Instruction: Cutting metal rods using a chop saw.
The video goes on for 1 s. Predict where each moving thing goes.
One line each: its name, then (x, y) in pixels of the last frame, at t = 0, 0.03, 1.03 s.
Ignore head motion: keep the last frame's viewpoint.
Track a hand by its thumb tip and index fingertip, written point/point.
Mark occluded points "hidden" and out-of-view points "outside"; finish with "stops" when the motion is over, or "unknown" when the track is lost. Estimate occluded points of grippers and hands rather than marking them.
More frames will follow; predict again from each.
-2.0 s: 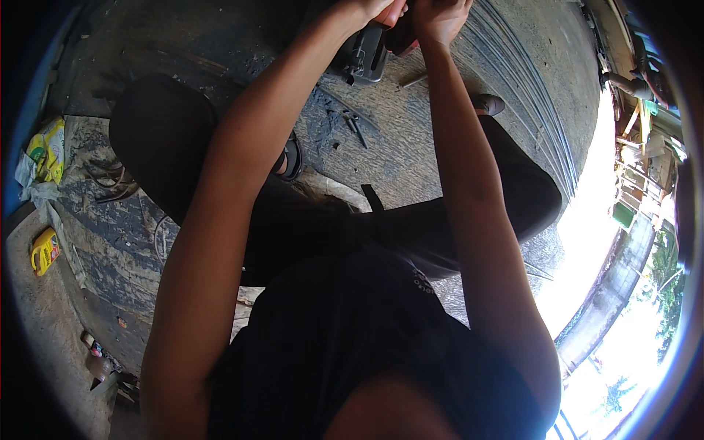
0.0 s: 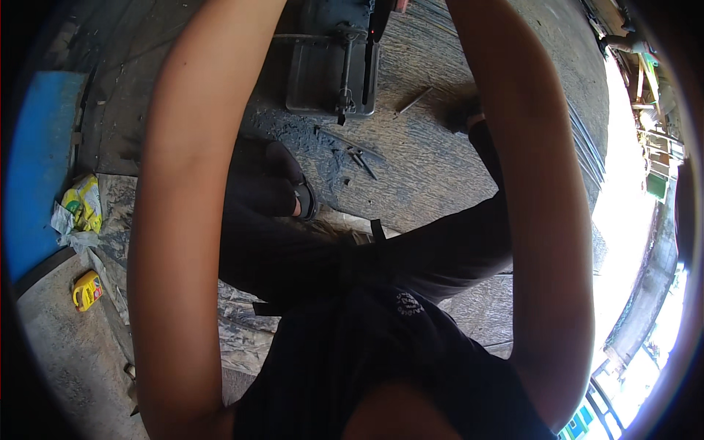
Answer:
chop saw with red handle: (363, 15) (363, 15) (374, 3)
right hand: outside outside (446, 110)/(436, 108)

